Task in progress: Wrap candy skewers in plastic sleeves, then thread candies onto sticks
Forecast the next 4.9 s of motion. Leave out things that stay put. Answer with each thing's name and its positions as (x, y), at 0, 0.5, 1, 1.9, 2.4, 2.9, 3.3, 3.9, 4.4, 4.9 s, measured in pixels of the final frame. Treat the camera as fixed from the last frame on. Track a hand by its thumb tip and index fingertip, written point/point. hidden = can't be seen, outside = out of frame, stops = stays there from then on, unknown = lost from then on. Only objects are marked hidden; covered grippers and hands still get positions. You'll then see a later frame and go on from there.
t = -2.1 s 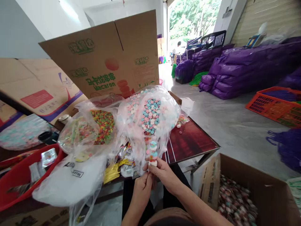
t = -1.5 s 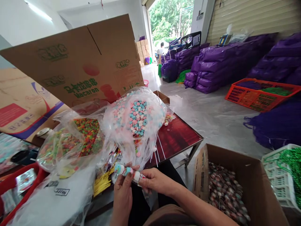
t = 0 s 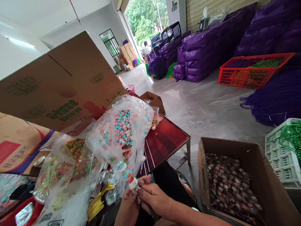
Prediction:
wrapped candy skewer: (127, 175) (131, 167) (135, 172) (115, 187) (78, 209) (82, 207) (85, 201) (99, 186) (109, 186) (104, 184)
gold twist tie: hidden hidden hidden hidden hidden (116, 176) (115, 178) (111, 194) (111, 204) (108, 204)
left hand: (138, 187)/(142, 185) (139, 180)/(142, 187) (134, 193)/(137, 202) (116, 205)/(122, 209) (88, 212)/(86, 220) (90, 209)/(91, 216) (93, 203)/(96, 209) (103, 196)/(107, 205) (109, 197)/(109, 213) (107, 196)/(108, 213)
right hand: (139, 190)/(141, 202) (144, 185)/(147, 191) (142, 181)/(133, 173) (108, 200)/(115, 191) (113, 181)/(116, 183) (118, 174)/(120, 175) (119, 175)/(121, 176) (115, 192)/(114, 194) (105, 202)/(111, 196) (105, 203)/(110, 199)

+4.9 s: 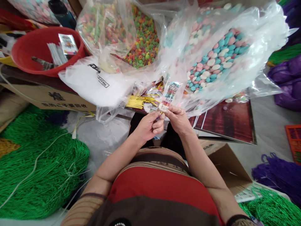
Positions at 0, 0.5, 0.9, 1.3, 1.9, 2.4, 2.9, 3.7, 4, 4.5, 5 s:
wrapped candy skewer: (169, 95) (165, 92) (164, 97) (163, 97) (154, 124) (157, 131) (174, 126) hidden hidden hidden hidden
gold twist tie: (160, 112) (159, 107) (159, 109) (160, 108) (157, 113) (159, 116) (189, 130) hidden hidden hidden hidden
white oval candy: (228, 106) (228, 106) (228, 106) (228, 106) (228, 106) (228, 106) (228, 106) (228, 106) (228, 106) (220, 109) (212, 113)
left hand: (162, 106)/(160, 119) (160, 106)/(157, 113) (162, 104)/(158, 114) (162, 105)/(160, 113) (155, 103)/(161, 96) (153, 98)/(161, 113) (189, 138)/(186, 140) (190, 116)/(192, 113) (186, 111)/(188, 108) (187, 112)/(188, 111) (187, 113)/(188, 112)
right hand: (163, 111)/(159, 109) (162, 106)/(159, 109) (164, 110)/(158, 106) (163, 107)/(162, 110) (158, 114)/(161, 118) (166, 116)/(163, 121) (205, 130)/(193, 131) (249, 149)/(243, 143) (233, 101)/(226, 98) (226, 99)/(222, 96) (213, 111)/(210, 110)

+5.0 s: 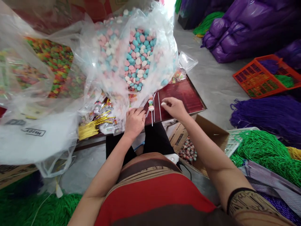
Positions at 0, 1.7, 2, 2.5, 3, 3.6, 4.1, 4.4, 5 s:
multicolored candy skewer: (151, 104) (151, 104) (151, 104) (153, 107) (160, 105) (168, 101) (137, 99) (122, 87) (126, 89)
printed clear plastic sleeve: hidden hidden hidden hidden hidden hidden hidden (107, 109) (116, 106)
left hand: (144, 114)/(146, 112) (144, 115)/(147, 113) (145, 115)/(148, 114) (146, 115)/(148, 114) (129, 117)/(135, 113) (92, 113)/(94, 114) (92, 111)/(95, 111) (89, 111)/(98, 114) (103, 101)/(107, 109)
right hand: (164, 102)/(162, 101) (180, 57)/(181, 62) (188, 52)/(185, 50) (154, 114)/(153, 104) (160, 107)/(162, 105) (165, 119)/(166, 118) (126, 120)/(128, 116) (116, 109)/(118, 102) (125, 102)/(130, 107)

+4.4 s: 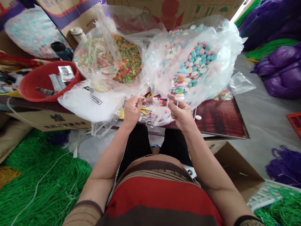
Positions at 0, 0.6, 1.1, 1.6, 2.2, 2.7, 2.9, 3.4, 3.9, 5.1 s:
multicolored candy skewer: (181, 86) (174, 89) (168, 90) (187, 90) (199, 99) (194, 105) (196, 105) (191, 105) (188, 106) (179, 120)
printed clear plastic sleeve: (154, 100) (157, 101) (150, 99) (162, 111) (168, 120) (171, 118) (170, 116) (168, 118) (164, 120) (157, 113)
left hand: (143, 97)/(143, 101) (149, 93)/(147, 101) (139, 91)/(139, 96) (155, 104)/(150, 112) (170, 124)/(164, 121) (166, 118)/(163, 120) (165, 115)/(161, 120) (164, 115)/(161, 120) (163, 118)/(159, 123) (151, 104)/(147, 118)
right hand: (167, 103)/(166, 98) (168, 100)/(169, 106) (165, 97)/(166, 103) (177, 102)/(174, 101) (182, 110)/(183, 117) (173, 118)/(176, 121) (174, 115)/(177, 122) (175, 113)/(177, 122) (171, 113)/(174, 123) (192, 128)/(189, 126)

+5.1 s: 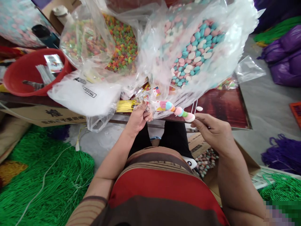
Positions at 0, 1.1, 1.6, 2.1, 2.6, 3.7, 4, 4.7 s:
multicolored candy skewer: (179, 112) (175, 115) (172, 112) (167, 109) (162, 109) (156, 107) (171, 93) (169, 96)
printed clear plastic sleeve: (155, 105) (157, 111) (155, 107) (157, 95) (154, 99) (149, 96) (172, 86) (168, 89)
left hand: (148, 96)/(145, 111) (155, 101)/(148, 111) (145, 92)/(152, 97) (165, 94)/(163, 97) (162, 97)/(164, 99) (168, 105)/(165, 107) (170, 114)/(174, 105) (168, 101)/(174, 107)
right hand: (192, 120)/(189, 118) (189, 124)/(189, 120) (188, 122)/(185, 126) (176, 122)/(174, 125) (175, 121)/(168, 128) (167, 126)/(165, 127) (171, 124)/(166, 128) (169, 127)/(167, 133)

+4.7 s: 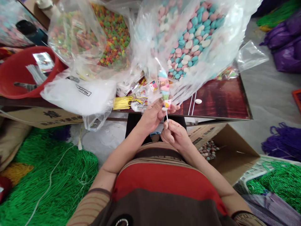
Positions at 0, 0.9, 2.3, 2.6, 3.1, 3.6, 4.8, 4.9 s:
multicolored candy skewer: (165, 90) (167, 93) (170, 96) (167, 92) (167, 90) (162, 93) (156, 94) (162, 96)
printed clear plastic sleeve: (163, 83) (168, 87) (172, 92) (169, 87) (168, 85) (160, 89) (155, 90) (162, 92)
left hand: (164, 95)/(171, 101) (170, 108)/(164, 104) (166, 109)/(164, 103) (162, 102)/(164, 105) (161, 104)/(165, 108) (162, 110)/(159, 116) (166, 105)/(167, 109) (172, 115)/(170, 117)
right hand: (167, 122)/(165, 128) (172, 109)/(168, 109) (172, 111)/(168, 113) (169, 114)/(166, 117) (155, 120)/(159, 122) (162, 115)/(164, 117) (165, 118)/(164, 121) (185, 107)/(179, 105)

